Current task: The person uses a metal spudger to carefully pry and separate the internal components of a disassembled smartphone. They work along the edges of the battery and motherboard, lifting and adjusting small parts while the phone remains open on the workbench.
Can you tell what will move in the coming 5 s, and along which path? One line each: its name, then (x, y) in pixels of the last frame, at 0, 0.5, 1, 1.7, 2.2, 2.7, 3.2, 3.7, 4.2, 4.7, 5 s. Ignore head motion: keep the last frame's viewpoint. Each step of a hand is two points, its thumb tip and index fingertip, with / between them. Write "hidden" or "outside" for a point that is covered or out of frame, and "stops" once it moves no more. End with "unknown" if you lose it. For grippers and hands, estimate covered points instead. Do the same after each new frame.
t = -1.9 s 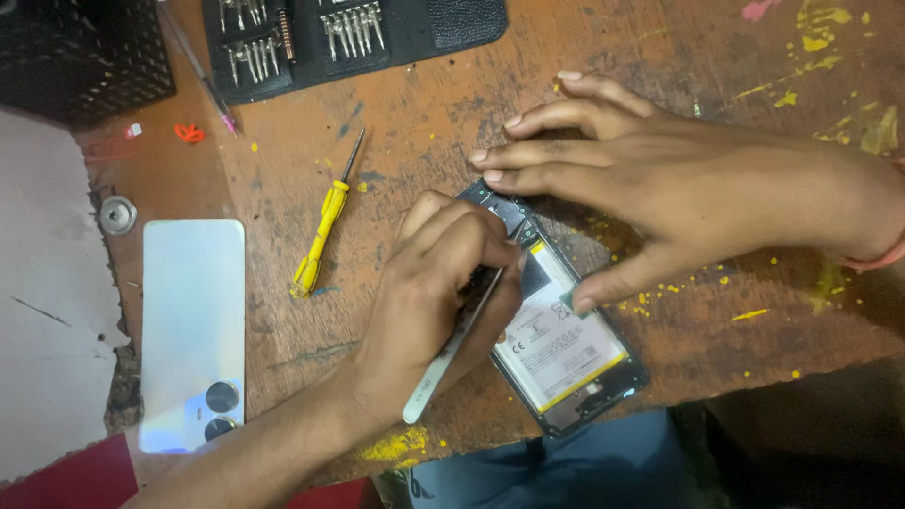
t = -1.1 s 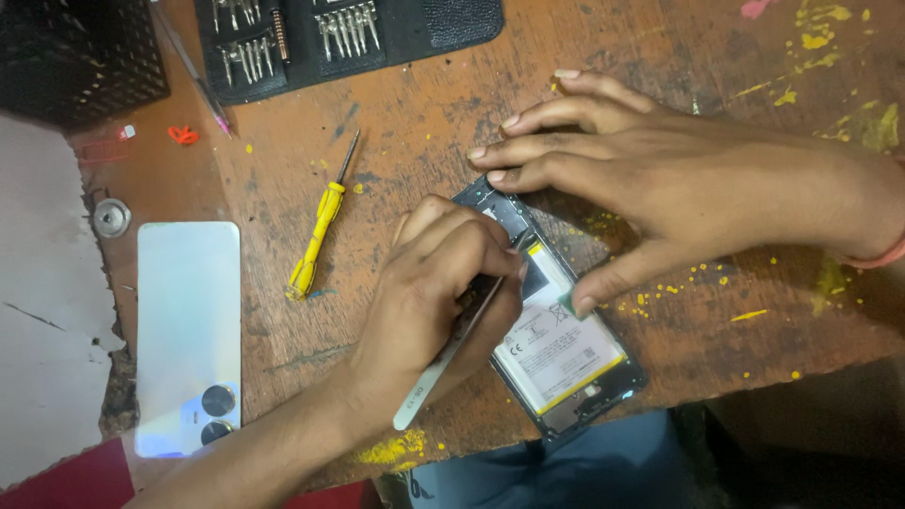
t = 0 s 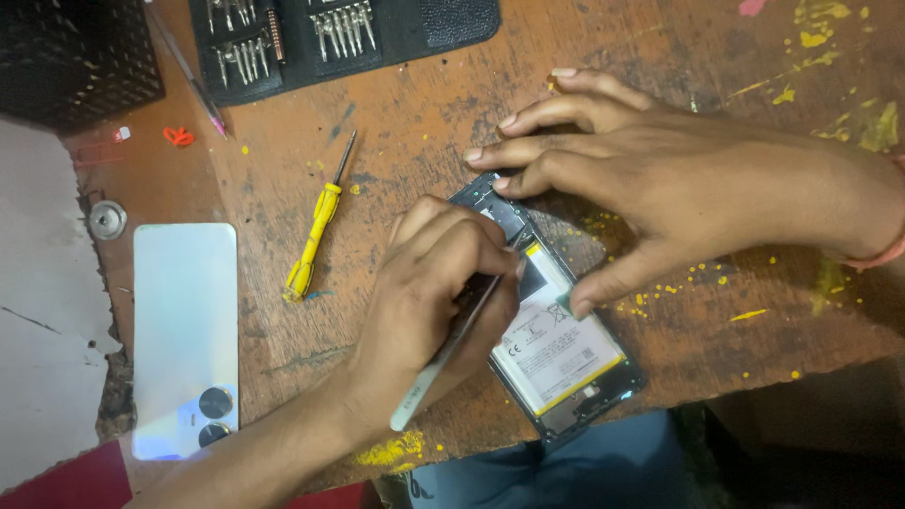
metal tweezers: (451, 344) (462, 365) (461, 371) (458, 361) (459, 359) (456, 356) (461, 363) (463, 364) (462, 363) (459, 358) (466, 363)
left hand: (512, 283)/(508, 272) (523, 313)/(519, 302) (521, 322)/(517, 312) (522, 304)/(514, 291) (524, 306)/(520, 293) (526, 304)/(515, 292) (528, 312)/(518, 308) (523, 315)/(516, 304) (530, 315)/(521, 315) (531, 313)/(519, 302) (530, 323)/(519, 316)

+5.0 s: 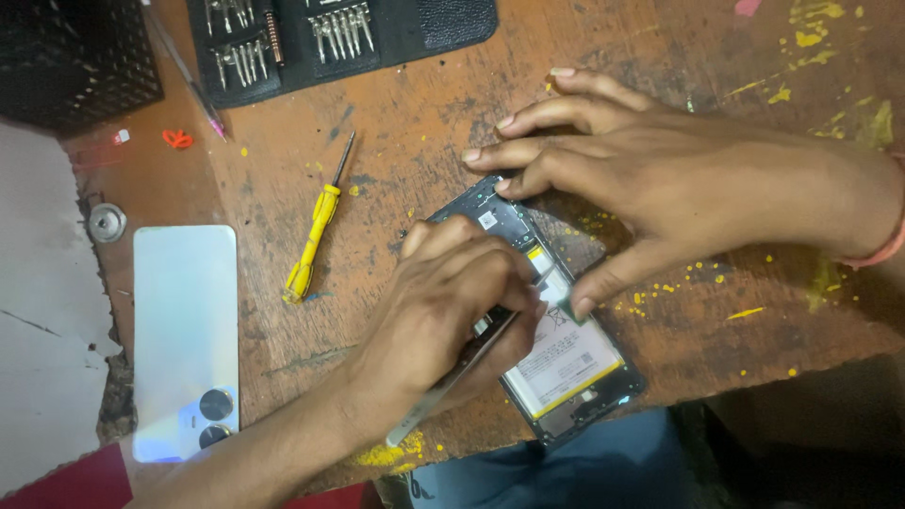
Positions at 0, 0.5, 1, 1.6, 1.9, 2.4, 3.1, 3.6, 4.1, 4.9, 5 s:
metal tweezers: (464, 365) (452, 360) (464, 368) (468, 376) (466, 370) (468, 373) (467, 378) (438, 344) (429, 320) (438, 325) (439, 329)
left hand: (527, 324)/(517, 318) (529, 312)/(515, 304) (527, 318)/(520, 310) (533, 326)/(530, 319) (528, 326)/(519, 305) (531, 323)/(524, 313) (528, 328)/(521, 319) (504, 290)/(489, 287) (504, 281)/(477, 268) (508, 284)/(485, 274) (507, 286)/(484, 276)
right hand: (589, 321)/(517, 187) (587, 321)/(518, 187) (590, 319)/(519, 188) (590, 320)/(516, 186) (588, 322)/(517, 188) (587, 322)/(518, 192) (587, 324)/(509, 190) (595, 318)/(524, 208) (586, 288)/(561, 251) (599, 260)/(571, 234) (600, 291)/(578, 244)

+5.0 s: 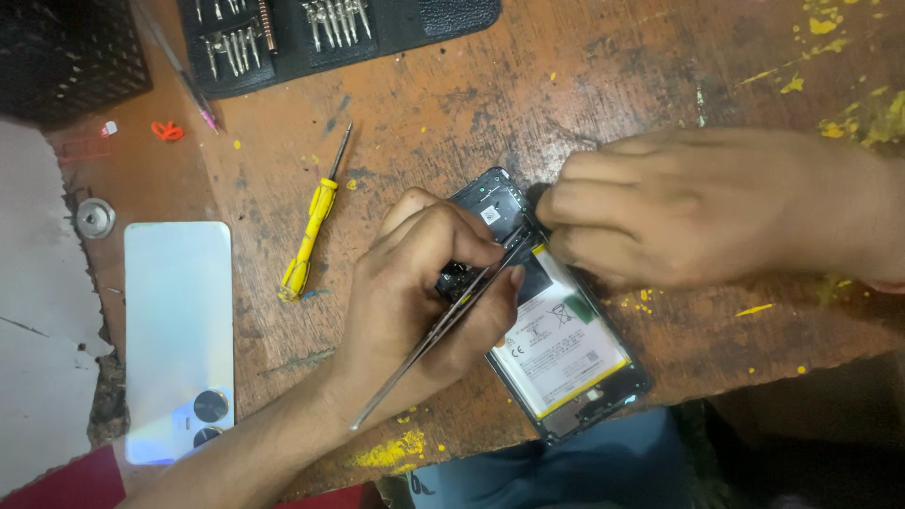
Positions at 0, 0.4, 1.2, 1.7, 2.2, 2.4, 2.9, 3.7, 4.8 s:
metal tweezers: (438, 328) (440, 330) (439, 329) (443, 332) (483, 389) (485, 384) (477, 379) (487, 395) (485, 390)
left hand: (509, 283)/(485, 273) (516, 284)/(485, 275) (509, 287)/(486, 277) (510, 283)/(487, 274) (544, 324)/(534, 307) (546, 321)/(533, 305) (544, 315)/(535, 308) (547, 346)/(540, 330) (551, 335)/(542, 323)
right hand: (604, 288)/(581, 240) (609, 240)/(602, 214) (594, 257)/(572, 237) (615, 276)/(627, 262) (613, 284)/(530, 185) (628, 321)/(525, 188) (622, 326)/(507, 187) (624, 320)/(515, 185) (622, 326)/(517, 184)

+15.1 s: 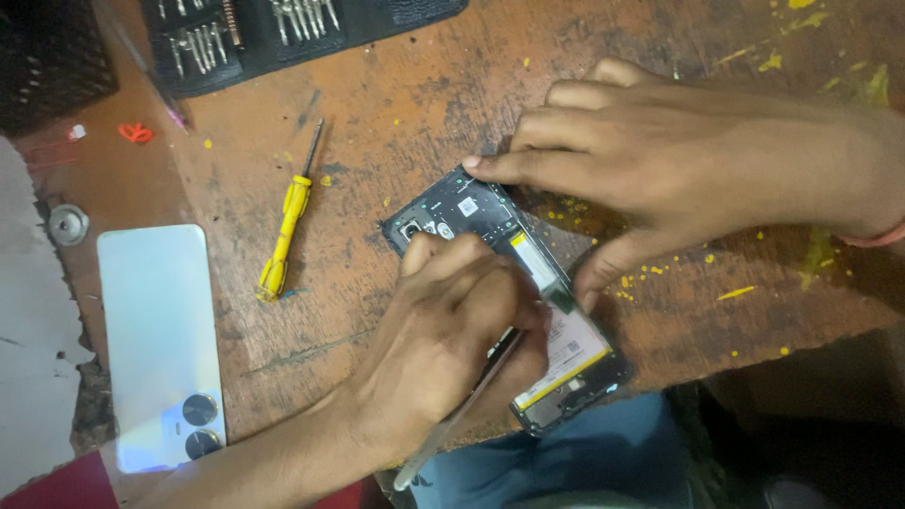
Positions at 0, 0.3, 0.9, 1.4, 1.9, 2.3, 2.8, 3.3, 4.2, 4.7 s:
metal tweezers: (465, 400) (466, 403) (469, 410) (380, 323) (382, 316) (383, 319) (405, 318) (416, 329) (490, 382) (494, 392)
left hand: (532, 342)/(524, 329) (530, 340)/(525, 327) (536, 352)/(532, 343) (463, 241)/(443, 228) (448, 237)/(473, 221) (460, 249)/(471, 211) (480, 240)/(476, 210) (495, 251)/(476, 222) (554, 321)/(545, 296) (554, 324)/(543, 305)
right hand: (602, 306)/(492, 179) (601, 307)/(494, 174) (603, 306)/(492, 178) (601, 297)/(554, 265) (609, 268)/(577, 243) (604, 270)/(573, 248) (645, 296)/(606, 278) (660, 230)/(724, 194) (604, 409)/(579, 262) (605, 410)/(577, 263)

